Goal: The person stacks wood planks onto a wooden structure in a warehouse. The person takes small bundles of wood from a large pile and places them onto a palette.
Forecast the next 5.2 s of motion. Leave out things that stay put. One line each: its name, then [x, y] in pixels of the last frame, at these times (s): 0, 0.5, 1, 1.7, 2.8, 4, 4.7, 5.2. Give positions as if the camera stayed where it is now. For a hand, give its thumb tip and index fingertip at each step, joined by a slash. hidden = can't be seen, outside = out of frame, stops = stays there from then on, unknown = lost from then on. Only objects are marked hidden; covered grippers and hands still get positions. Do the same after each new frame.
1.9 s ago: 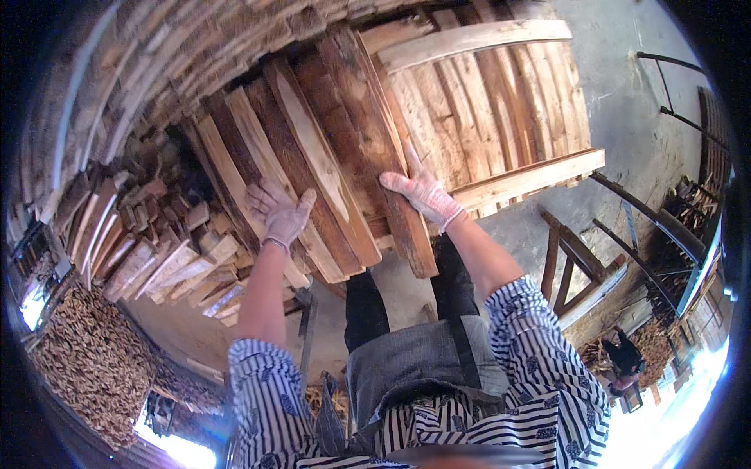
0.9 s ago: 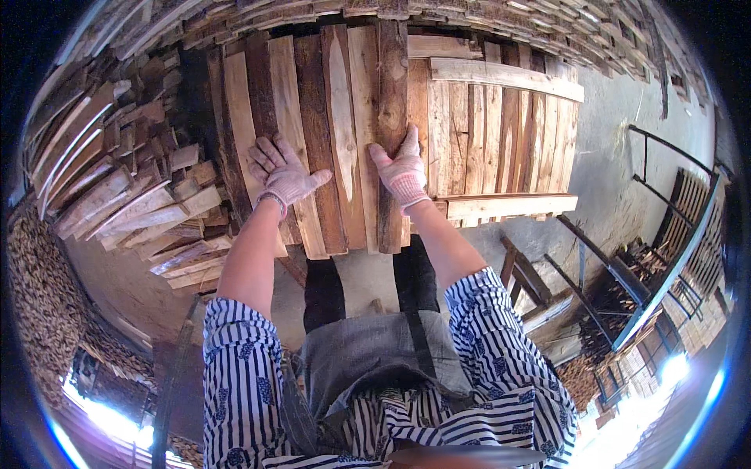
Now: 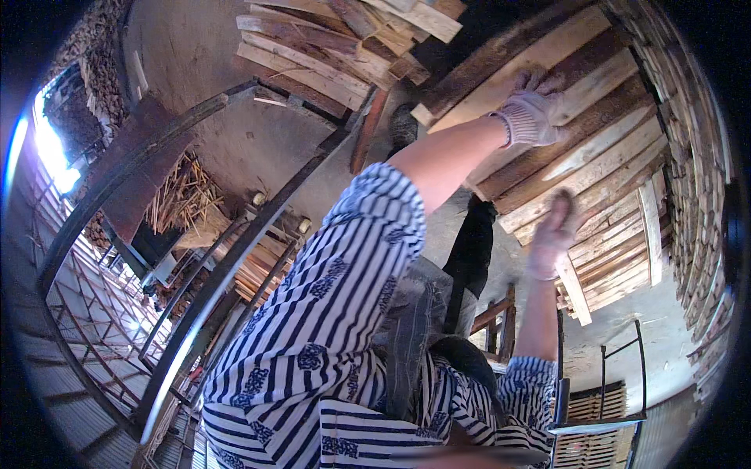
bundle of wood planks: [300, 66] [300, 66] [302, 56] [321, 51] [307, 74] hidden [533, 272] [651, 234]
left hand: [567, 136]/[566, 90] [311, 93]/[312, 97] [309, 72]/[319, 73] [309, 64]/[333, 69] [292, 101]/[311, 101] [310, 292]/[285, 233] [505, 251]/[542, 188] [558, 190]/[572, 159]
right hand: [557, 201]/[567, 190] [368, 108]/[376, 111] [376, 110]/[385, 91] [413, 68]/[408, 84] [314, 99]/[330, 104] [323, 437]/[407, 419] [526, 250]/[608, 201] [572, 261]/[615, 224]

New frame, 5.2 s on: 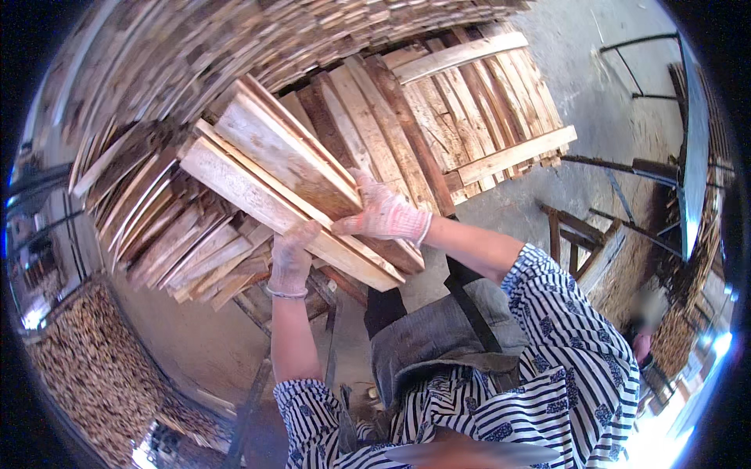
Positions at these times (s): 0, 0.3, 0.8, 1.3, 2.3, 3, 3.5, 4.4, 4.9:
bundle of wood planks: [296, 188] [340, 184] [348, 183] [344, 184] [337, 189] [364, 190] [361, 163] hidden hidden
rough brown plank: hidden hidden [415, 123] [413, 115] [444, 127] [444, 127] [444, 127] hidden hidden
left hand: [312, 224]/[307, 206] [329, 175]/[318, 184] [328, 167]/[302, 188] [324, 174]/[297, 194] [331, 180]/[305, 193] [360, 184]/[352, 179] [344, 170]/[309, 164] [367, 168]/[317, 163] [362, 176]/[312, 167]
right hand: [335, 228]/[349, 170] [347, 187]/[375, 161] [414, 127]/[426, 121] [408, 141]/[428, 104] [380, 162]/[389, 132] [370, 199]/[384, 177] [376, 175]/[397, 143] [461, 117]/[463, 107] [440, 122]/[463, 95]

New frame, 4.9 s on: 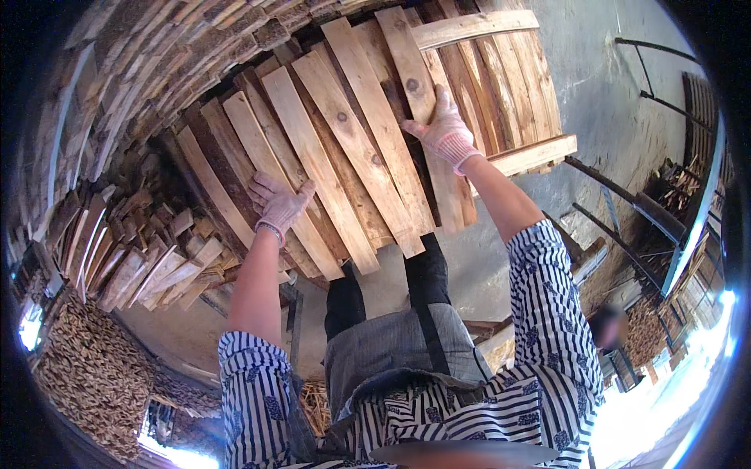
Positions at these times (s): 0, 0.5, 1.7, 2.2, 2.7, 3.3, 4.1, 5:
pale plank with a dark knot: [421, 111] [397, 121] [430, 116] [420, 120] [427, 126] stops
long pale plank: [319, 170] [319, 170] [319, 170] [319, 170] [345, 183] [489, 126] [454, 144] [454, 143]
left hand: [310, 184]/[254, 175] [312, 190]/[254, 181] [316, 182]/[256, 168] [313, 184]/[257, 172] [299, 184]/[280, 171] [403, 126]/[375, 92] [392, 144]/[378, 95] [425, 211]/[426, 188]
right hand: [406, 124]/[442, 88] [384, 136]/[420, 96] [413, 120]/[426, 92] [403, 138]/[411, 110] [331, 207]/[348, 162] [474, 132]/[492, 102] [432, 223]/[417, 201] [486, 209]/[482, 190]

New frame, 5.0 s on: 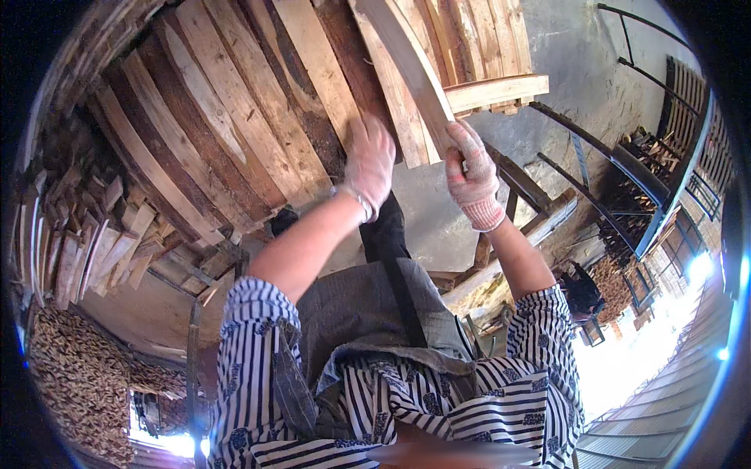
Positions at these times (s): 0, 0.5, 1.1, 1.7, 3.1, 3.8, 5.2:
pale plank with a dark knot: [390, 88] [390, 88] [390, 88] [390, 88] [390, 88] [376, 34] hidden
long pale plank: [417, 70] [402, 49] [377, 53] [380, 24] [380, 24] [406, 25] hidden
tan knotted plank: [325, 80] [314, 51] [319, 53] [317, 55] [305, 44] [313, 60] hidden
left hand: [377, 151]/[379, 124] [349, 116]/[354, 112] [353, 112]/[349, 107] [353, 134]/[356, 112] [282, 106]/[259, 61] [292, 108]/[270, 63] [273, 236]/[272, 236]
right hand: [455, 151]/[452, 126] [462, 142]/[463, 119] [437, 138]/[444, 109] [343, 48]/[338, 26] [345, 87]/[345, 55] [376, 40]/[412, 16] [176, 167]/[156, 143]

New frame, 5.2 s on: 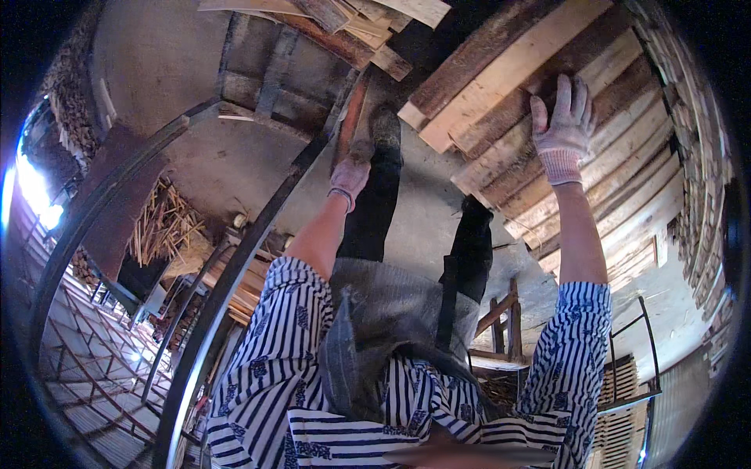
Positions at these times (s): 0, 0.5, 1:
narrow reddish-brown plank: [351, 120] [322, 143] [355, 163]
left hand: [367, 170]/[359, 166] [356, 151]/[331, 138] [355, 204]/[345, 197]

